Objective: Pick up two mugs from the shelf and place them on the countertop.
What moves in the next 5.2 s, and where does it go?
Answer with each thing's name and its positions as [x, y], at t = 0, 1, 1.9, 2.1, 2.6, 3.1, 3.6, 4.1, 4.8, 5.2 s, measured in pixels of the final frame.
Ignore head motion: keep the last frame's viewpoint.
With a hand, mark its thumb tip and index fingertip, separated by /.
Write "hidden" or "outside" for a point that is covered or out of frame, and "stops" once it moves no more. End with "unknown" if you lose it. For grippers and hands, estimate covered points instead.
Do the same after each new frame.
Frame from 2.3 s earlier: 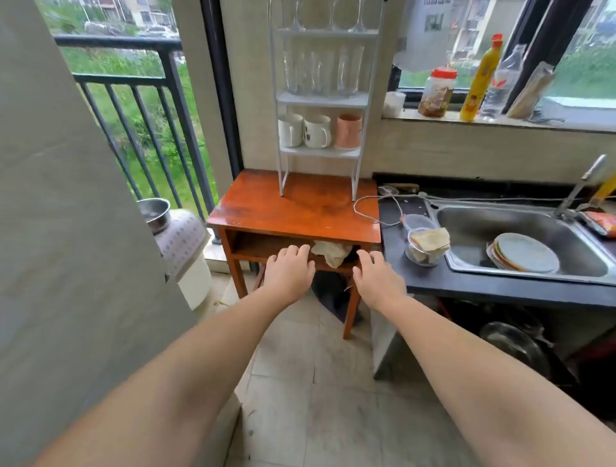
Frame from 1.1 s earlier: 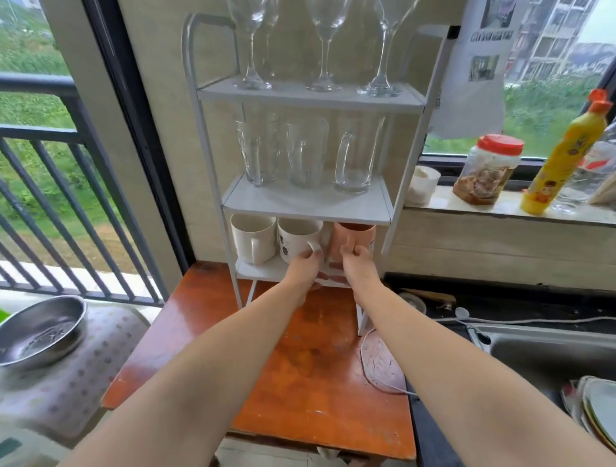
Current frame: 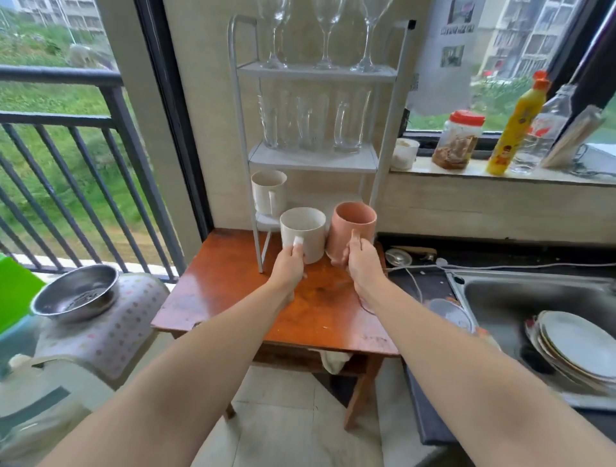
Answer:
white mug with dark print: [303, 234] outside hidden hidden hidden hidden hidden hidden hidden hidden
left hand: [297, 241]/[309, 252] outside unknown

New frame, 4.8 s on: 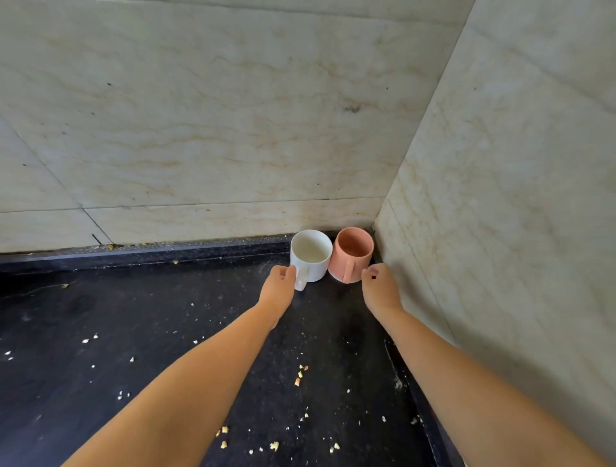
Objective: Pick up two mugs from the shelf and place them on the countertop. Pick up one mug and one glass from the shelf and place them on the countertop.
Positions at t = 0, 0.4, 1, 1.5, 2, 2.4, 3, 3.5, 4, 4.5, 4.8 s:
left hand: [292, 265]/[290, 269] [264, 307]/[257, 282] outside unknown
right hand: [367, 268]/[367, 270] [303, 306]/[294, 276] outside unknown

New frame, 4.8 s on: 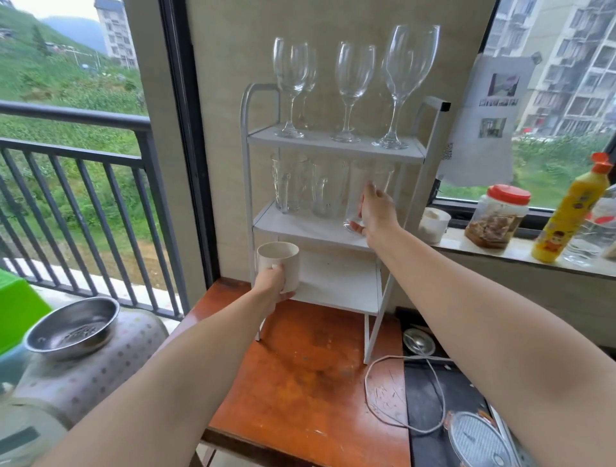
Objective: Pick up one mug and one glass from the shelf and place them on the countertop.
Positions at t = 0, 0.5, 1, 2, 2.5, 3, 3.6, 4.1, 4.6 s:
plain cream-white mug: [278, 267] [277, 283] [236, 379] hidden hidden hidden hidden hidden hidden
tall smooth glass mug: [369, 195] [361, 216] [315, 381] hidden hidden hidden hidden hidden hidden
left hand: [279, 267]/[281, 270] [276, 288]/[276, 285] [223, 393]/[227, 376] unknown
right hand: [367, 181]/[362, 192] [368, 202]/[365, 225] [340, 361]/[334, 409] unknown

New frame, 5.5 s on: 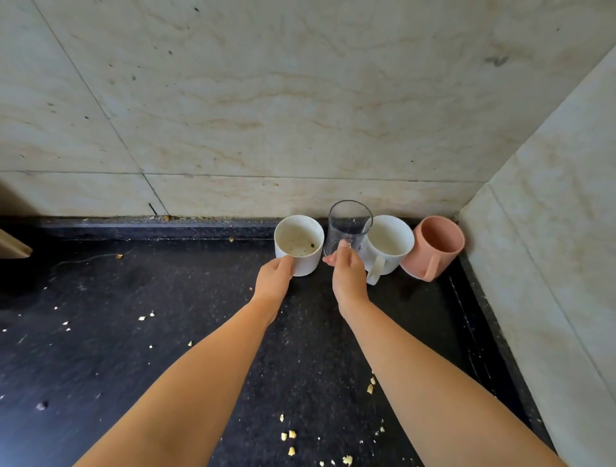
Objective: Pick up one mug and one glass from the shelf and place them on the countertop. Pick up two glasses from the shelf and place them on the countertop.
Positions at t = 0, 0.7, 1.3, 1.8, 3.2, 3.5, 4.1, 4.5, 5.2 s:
left hand: [290, 261]/[287, 274] [260, 324]/[254, 298] outside unknown
right hand: [344, 242]/[328, 259] [316, 327]/[310, 295] outside unknown

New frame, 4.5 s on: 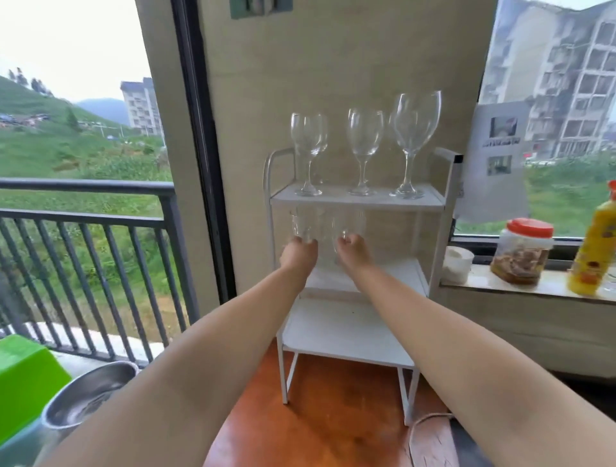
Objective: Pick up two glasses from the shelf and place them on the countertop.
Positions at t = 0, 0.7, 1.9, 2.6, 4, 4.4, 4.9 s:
dimpled glass mug: [304, 234] [315, 248] outside hidden hidden hidden hidden
ribbed glass mug: [347, 234] [361, 253] outside hidden hidden hidden hidden
left hand: [309, 242]/[304, 244] [314, 243]/[322, 250] outside unknown
right hand: [337, 240]/[336, 249] [366, 235]/[356, 249] outside unknown

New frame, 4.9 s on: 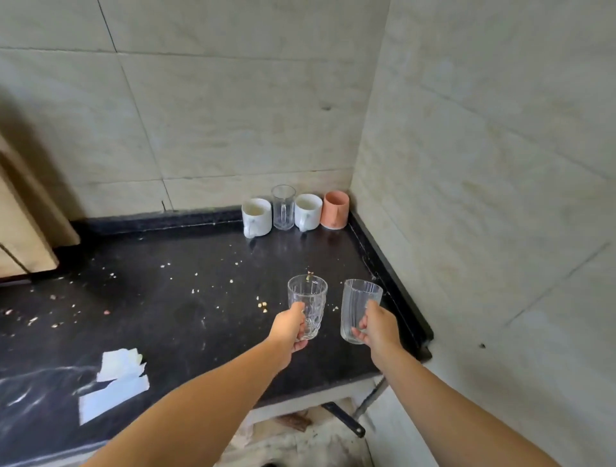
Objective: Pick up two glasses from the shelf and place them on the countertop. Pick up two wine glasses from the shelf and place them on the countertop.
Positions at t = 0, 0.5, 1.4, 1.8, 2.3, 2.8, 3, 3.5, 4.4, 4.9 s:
dimpled glass mug: [307, 305] [318, 235] [327, 224] [329, 224] [329, 224] [329, 224] [329, 224] hidden hidden hidden
ribbed glass mug: [359, 310] [350, 238] [353, 221] [354, 223] [354, 223] [354, 223] [354, 223] hidden hidden hidden
left hand: [302, 308]/[302, 320] [314, 236]/[316, 242] [323, 231]/[329, 235] [310, 227]/[309, 231] [279, 222]/[278, 215] [194, 290]/[187, 281] [157, 378]/[143, 366] unknown
right hand: [366, 306]/[360, 316] [357, 232]/[349, 239] [356, 226]/[348, 233] [361, 225]/[360, 229] [308, 230]/[310, 221] [237, 275]/[226, 257] [194, 344]/[178, 325] outside unknown

